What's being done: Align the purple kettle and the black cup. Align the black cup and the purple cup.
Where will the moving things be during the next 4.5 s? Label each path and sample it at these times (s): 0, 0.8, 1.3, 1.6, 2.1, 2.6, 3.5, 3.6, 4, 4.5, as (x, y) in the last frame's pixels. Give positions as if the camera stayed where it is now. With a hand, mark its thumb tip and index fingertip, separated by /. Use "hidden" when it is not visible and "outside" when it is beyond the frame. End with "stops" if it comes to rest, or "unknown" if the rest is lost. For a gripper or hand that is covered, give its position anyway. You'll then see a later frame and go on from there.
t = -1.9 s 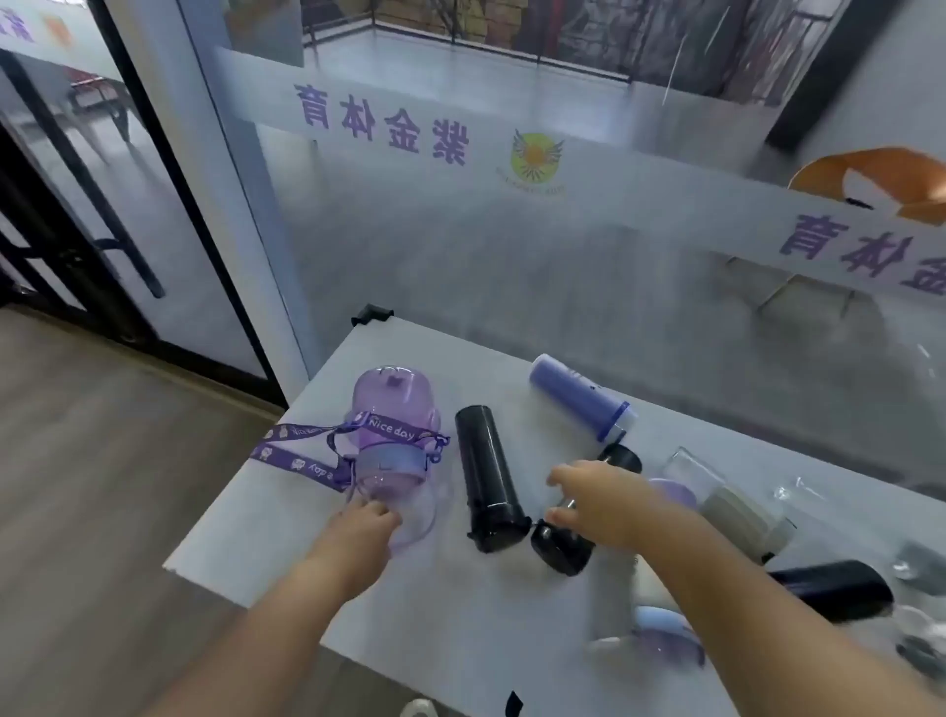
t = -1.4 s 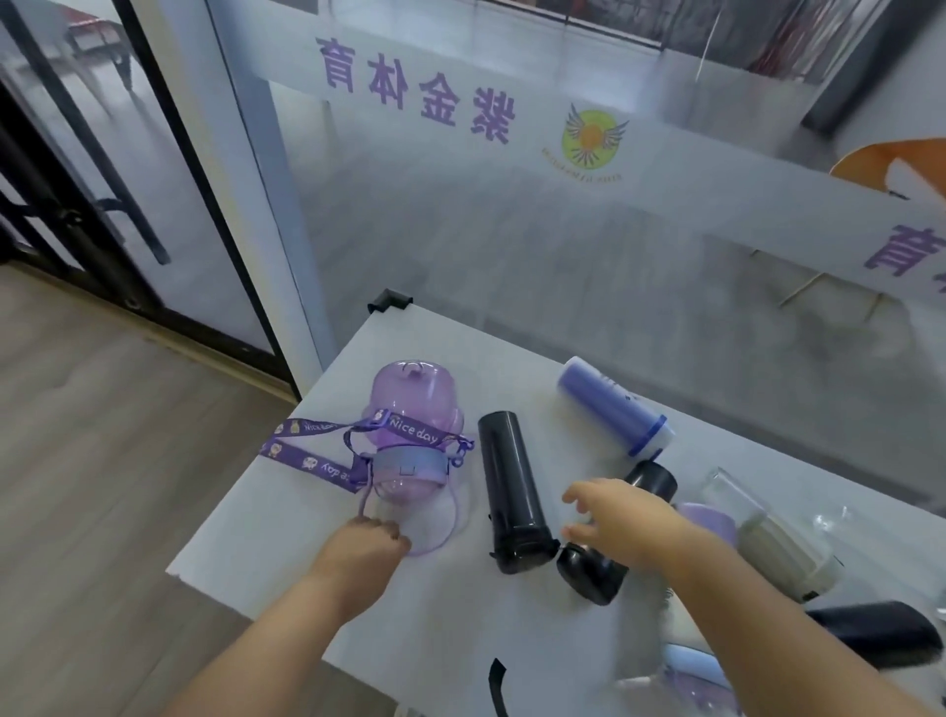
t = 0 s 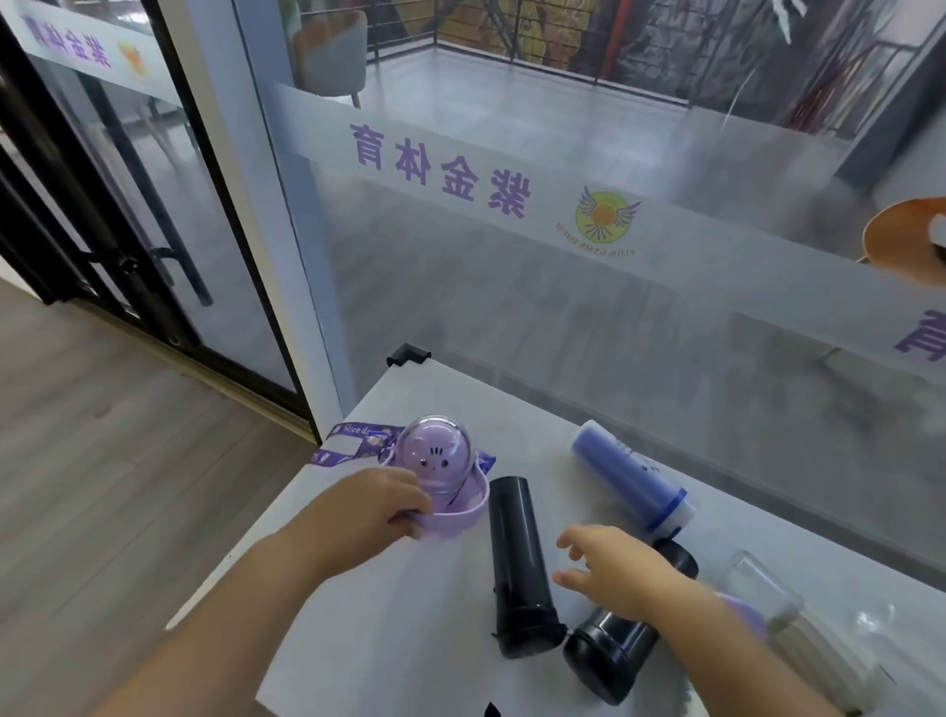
purple kettle with strap: (438, 473) (424, 457) stops
black flip-lid cup: (522, 566) (517, 563) (506, 561) (508, 553) (536, 493) (514, 496) (511, 484) stops
black flip-lid cup: (624, 631) (624, 631) (624, 631) (624, 631) (624, 631) (624, 631) (624, 631) (661, 632) (667, 634) (633, 639)
purple cartoon cup: (743, 621) (743, 621) (743, 621) (743, 621) (743, 621) (743, 621) (743, 621) outside outside (748, 711)
left hand: (425, 515)/(434, 515) (392, 617)/(394, 584) (402, 626)/(399, 601) (407, 628)/(403, 605) (418, 613)/(413, 593) (417, 605)/(413, 584) (597, 680)/(584, 618) (646, 704)/(620, 622) outside/(633, 652) (649, 697)/(612, 593)
right hand: (550, 569)/(551, 536) (512, 599)/(544, 557) (512, 612)/(549, 583) (512, 628)/(547, 594) (534, 499)/(569, 443) (496, 503)/(518, 425) (735, 716)/(751, 680) outside/(762, 692) outside/(776, 691) outside/(777, 695)

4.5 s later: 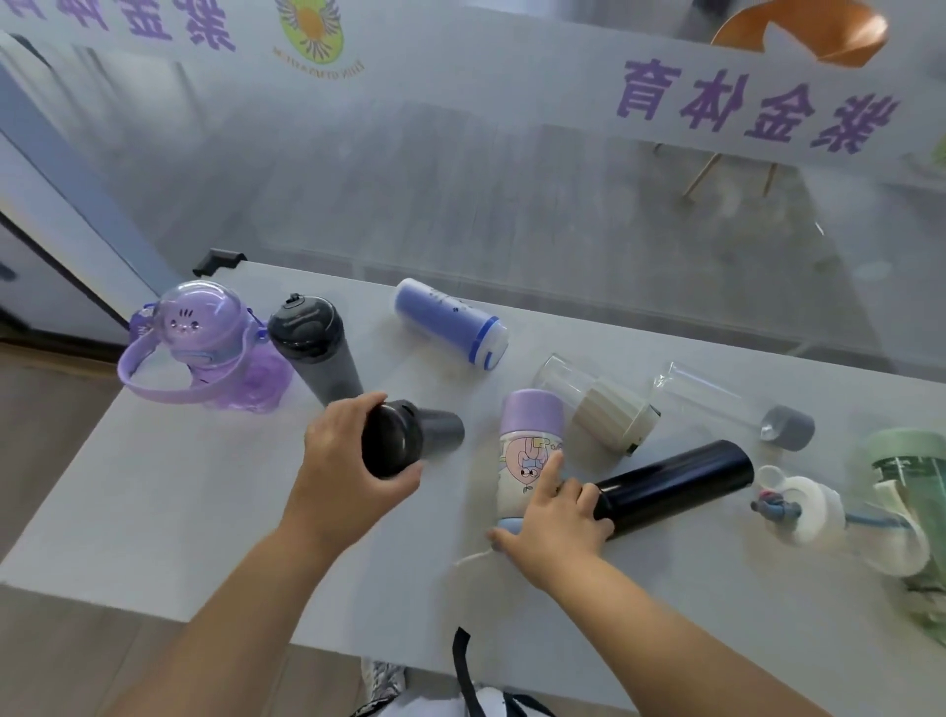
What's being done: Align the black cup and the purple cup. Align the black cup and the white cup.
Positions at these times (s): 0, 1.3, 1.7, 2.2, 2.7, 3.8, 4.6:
black flip-lid cup: (412, 435) (404, 423) (400, 419) (399, 423) (387, 424) stops
purple cartoon cup: (529, 463) (499, 429) (496, 445) (516, 434) stops
black cylindrical thermos: (668, 489) (668, 489) (668, 489) (668, 489) (668, 489) (696, 499) (732, 483)
clear cup with white loop lid: (837, 520) (837, 520) (837, 520) (837, 520) (837, 520) (829, 522) (814, 523)
left hand: (420, 471)/(386, 403) (415, 442)/(403, 368) (407, 435)/(394, 359) (406, 400)/(395, 370) (533, 513)/(513, 495) (660, 545)/(647, 480) (770, 509)/(775, 425)
right hand: (490, 522)/(563, 448) (520, 477)/(546, 402) (478, 416)/(495, 399) (543, 361)/(552, 343) (715, 493)/(706, 466) (807, 542)/(794, 471) (817, 552)/(857, 489)

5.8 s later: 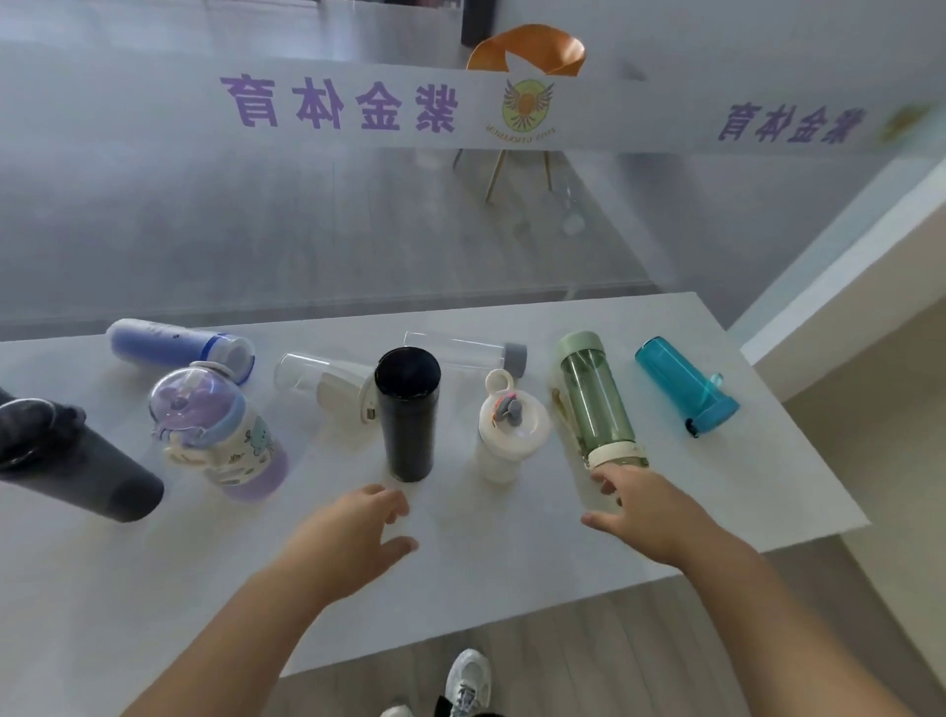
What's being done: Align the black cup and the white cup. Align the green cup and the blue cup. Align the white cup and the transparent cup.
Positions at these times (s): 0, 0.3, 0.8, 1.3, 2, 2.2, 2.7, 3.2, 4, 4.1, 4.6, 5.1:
green bottle: (597, 405) (597, 405) (619, 406) (609, 401) (648, 350) (668, 345) (696, 356) (696, 357) (689, 348) stops
teal blue bottle: (686, 384) (686, 384) (686, 384) (674, 384) (719, 367) (733, 367) (751, 378) (757, 378) (765, 368) stops
left hand: (420, 532)/(411, 503) (515, 535)/(507, 501) (663, 476)/(633, 430) (666, 464)/(625, 414) (692, 352)/(648, 325) (716, 330)/(664, 309) (764, 328)/(696, 299) (753, 332)/(702, 297) (721, 326)/(672, 296) (689, 320)/(644, 295) (442, 315)/(404, 290) (366, 326)/(350, 311)
right hand: (576, 512)/(586, 468) (657, 535)/(664, 498) (751, 436)/(757, 415) (699, 409)/(715, 398) (747, 370)/(769, 343) (758, 360)/(770, 325) (765, 369)/(758, 326) (767, 375)/(758, 326) (798, 306)/(785, 270) (797, 277)/(785, 239) (596, 306)/(580, 261) (510, 343)/(509, 323)

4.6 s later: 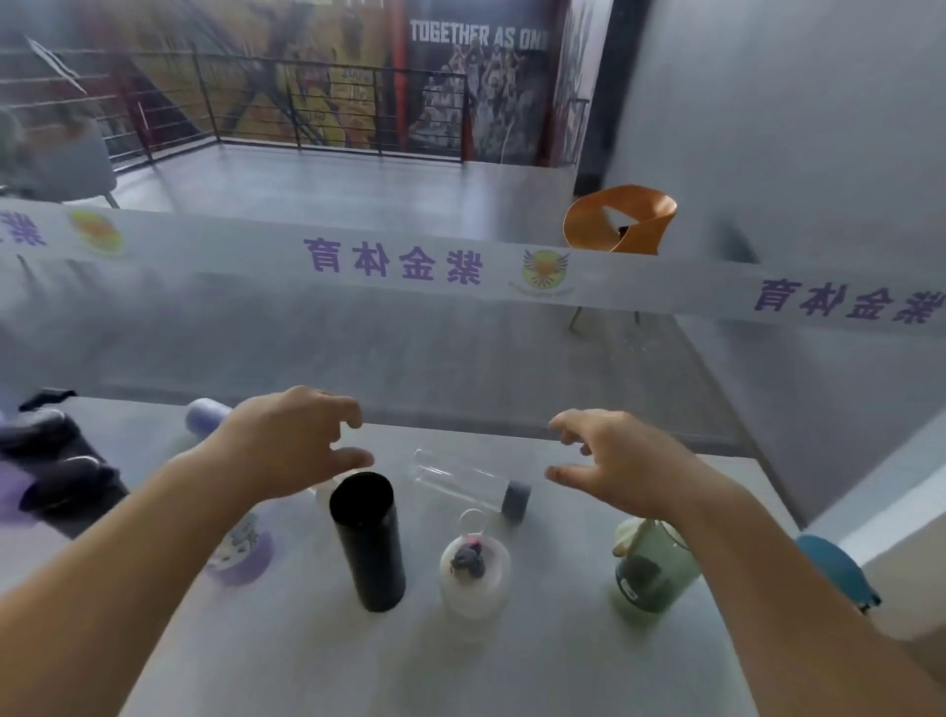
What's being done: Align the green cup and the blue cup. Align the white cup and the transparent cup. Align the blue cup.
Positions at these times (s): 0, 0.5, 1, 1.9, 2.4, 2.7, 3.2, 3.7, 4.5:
clear cup with cream lid: (328, 489) (328, 489) (352, 498) (413, 427) (404, 445) (401, 444) (400, 458) stops
transparent bottle with gray cap: (470, 483) (470, 483) (463, 482) (513, 427) (486, 432) (482, 425) (477, 415) stops
blue and white bottle: (210, 418) (210, 418) (210, 418) (210, 418) (210, 418) (210, 418) (210, 418) (247, 448) (294, 415)
left hand: (382, 454)/(365, 423) (356, 443)/(352, 426) (342, 503)/(380, 470) (405, 445)/(413, 394) (400, 461)/(406, 406) (389, 457)/(399, 395) (296, 421)/(305, 399) (233, 438)/(255, 426) (253, 407)/(283, 362)
right hand: (541, 470)/(543, 420) (498, 483)/(507, 461) (494, 506)/(506, 491) (499, 436)/(526, 406) (480, 437)/(493, 396) (472, 430)/(493, 398) (399, 372)/(411, 344) (292, 392)/(313, 372) (309, 411)/(333, 394)

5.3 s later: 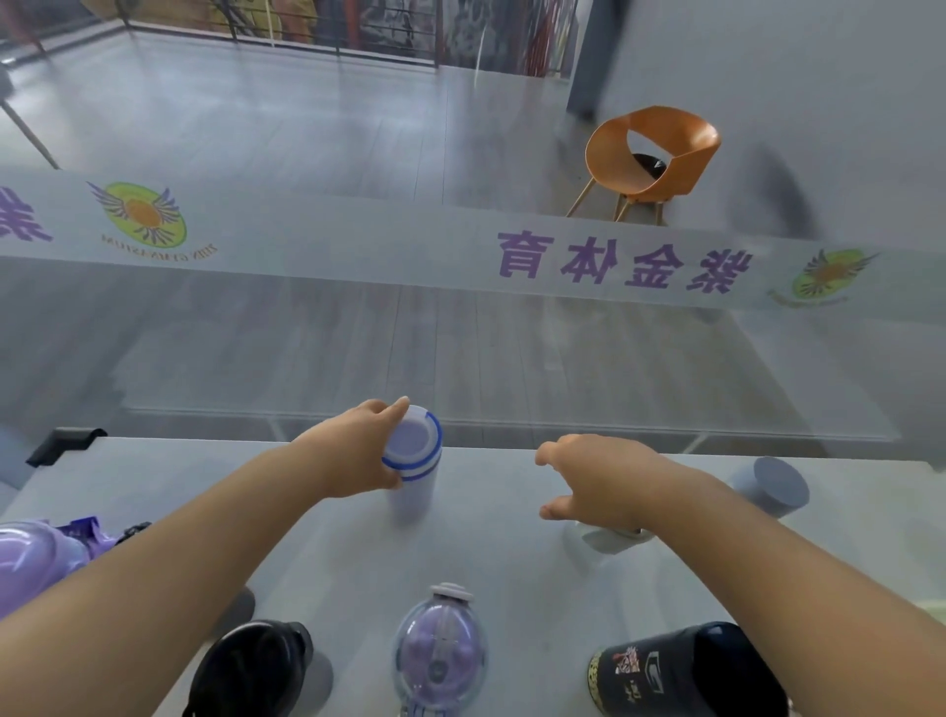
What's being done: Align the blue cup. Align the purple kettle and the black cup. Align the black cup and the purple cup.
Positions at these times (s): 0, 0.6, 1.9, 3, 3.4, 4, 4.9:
purple kettle with strap: (33, 562) (33, 562) (59, 603) (54, 479) (63, 458) (62, 450) (38, 449)
black flip-lid cup: (229, 609) (229, 609) (156, 595) (176, 517) (170, 464) (164, 447) (171, 440)
left hand: (407, 478)/(409, 391) (312, 522)/(312, 474) outside/(51, 502) (0, 493)/(38, 398) (20, 469)/(49, 380) (30, 469)/(51, 368) (48, 540)/(68, 499)
right hand: (538, 506)/(540, 459) (504, 519)/(503, 456) (86, 593)/(134, 504) (118, 517)/(144, 453) (119, 459)/(147, 409) (106, 444)/(137, 393) (221, 516)/(264, 448)

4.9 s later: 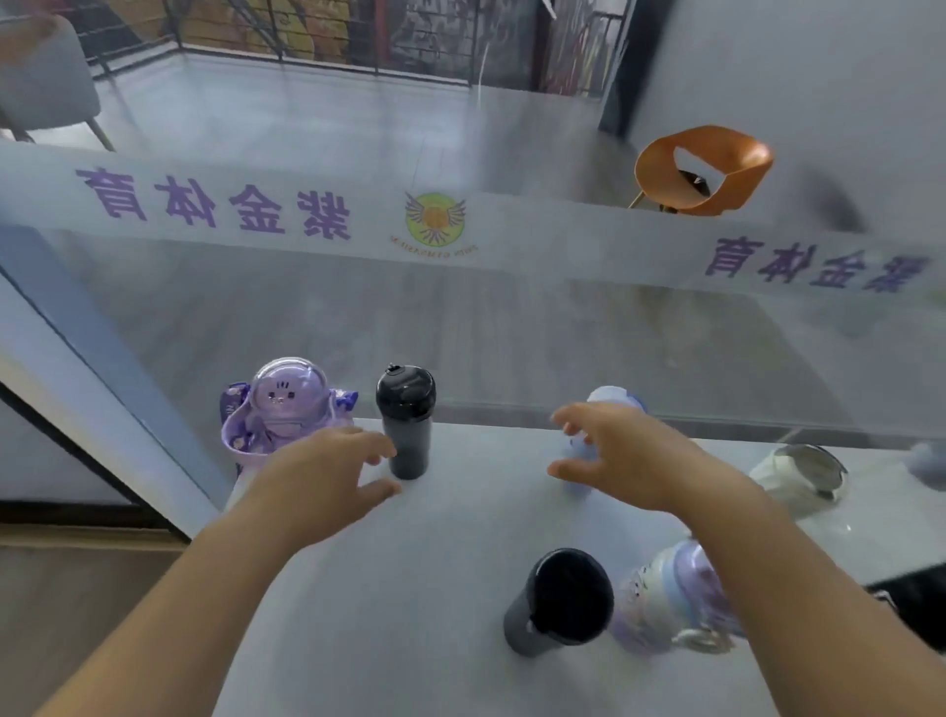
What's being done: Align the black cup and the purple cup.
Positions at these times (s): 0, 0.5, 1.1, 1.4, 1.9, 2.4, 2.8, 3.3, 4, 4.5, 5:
black flip-lid cup: (559, 602) (549, 598) (537, 574) (512, 509) (498, 434) (506, 432) (518, 436) (511, 411) stops
purple cartoon cup: (677, 597) (730, 620) (728, 626) (719, 590) (684, 515) (675, 508) (678, 511) (713, 455) (716, 447) (720, 442) (731, 441)
blue and white bottle: (603, 421) (603, 421) (603, 421) (603, 421) (603, 421) (603, 421) (603, 421) (603, 421) (624, 438) (626, 438) (643, 438)
left hand: (404, 478)/(398, 448) (634, 625)/(608, 535) (599, 607)/(583, 525) (565, 524)/(544, 446) (532, 430)/(515, 367) (538, 427)/(521, 369) (565, 427)/(543, 357) (640, 431)/(639, 365) (638, 450)/(637, 392) (633, 450)/(634, 392) (653, 426)/(646, 381)
right hand: (542, 461)/(547, 412) (694, 603)/(680, 507) (700, 621)/(666, 554) (689, 596)/(659, 531) (669, 529)/(649, 478) (664, 522)/(646, 471) (669, 524)/(651, 471) (701, 468)/(688, 418) (707, 460)/(679, 407) (723, 463)/(683, 406) (734, 416)/(715, 359)

